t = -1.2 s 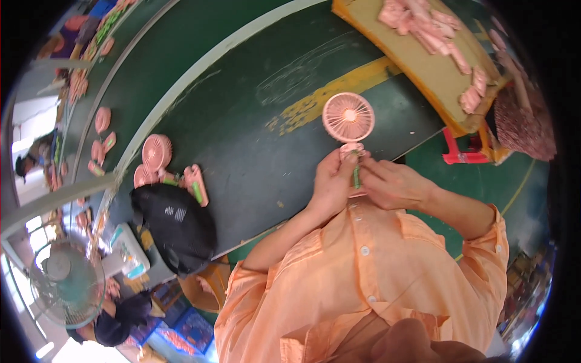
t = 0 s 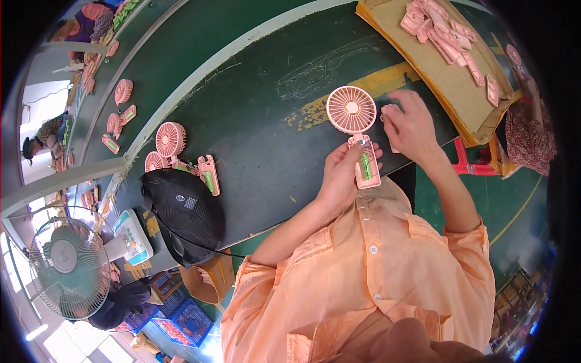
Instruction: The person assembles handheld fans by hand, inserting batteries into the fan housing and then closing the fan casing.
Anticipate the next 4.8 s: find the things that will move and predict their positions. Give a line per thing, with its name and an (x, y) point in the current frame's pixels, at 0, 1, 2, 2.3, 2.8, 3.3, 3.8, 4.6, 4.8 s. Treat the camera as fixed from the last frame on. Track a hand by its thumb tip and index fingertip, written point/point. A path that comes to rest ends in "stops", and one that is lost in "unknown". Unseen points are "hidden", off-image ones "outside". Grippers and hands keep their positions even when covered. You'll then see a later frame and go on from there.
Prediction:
pink handheld fan: (357, 132) (358, 130) (359, 111) (354, 96) (207, 22) (236, 8) stops
pink fan handle cover: (390, 132) (366, 160) (366, 146) (361, 132) (214, 32) (245, 19) stops
pink fan with open handle: (125, 100) (125, 100) (125, 100) (125, 100) (125, 100) (135, 61) (149, 63) (399, 127) (434, 119)
left hand: (359, 145)/(369, 141) (370, 151)/(377, 145) (370, 149)/(364, 113) (366, 133)/(358, 100) (232, 33)/(209, 28) (175, 68)/(161, 72) (236, 69)/(233, 59) (367, 162)/(355, 140) (378, 143)/(373, 141)
right hand: (387, 124)/(391, 115) (369, 175)/(374, 166) (365, 136)/(356, 123) (358, 120)/(350, 107) (362, 85)/(367, 82) (366, 84)/(370, 85) (366, 84)/(369, 86) (374, 102)/(391, 80) (423, 86)/(410, 68)

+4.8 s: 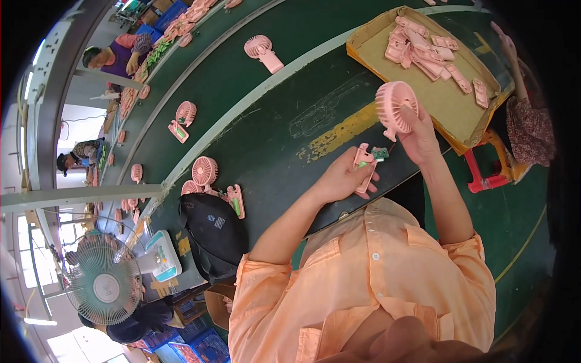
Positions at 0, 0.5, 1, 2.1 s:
pink fan with open handle: (388, 127) (389, 170) (391, 169) (394, 158)
left hand: (375, 165)/(372, 164) (382, 174)/(383, 168) (387, 185)/(393, 187) (359, 175)/(365, 169)
right hand: (403, 107)/(394, 94) (396, 184)/(399, 137) (395, 152)/(399, 137) (373, 187)/(378, 185)

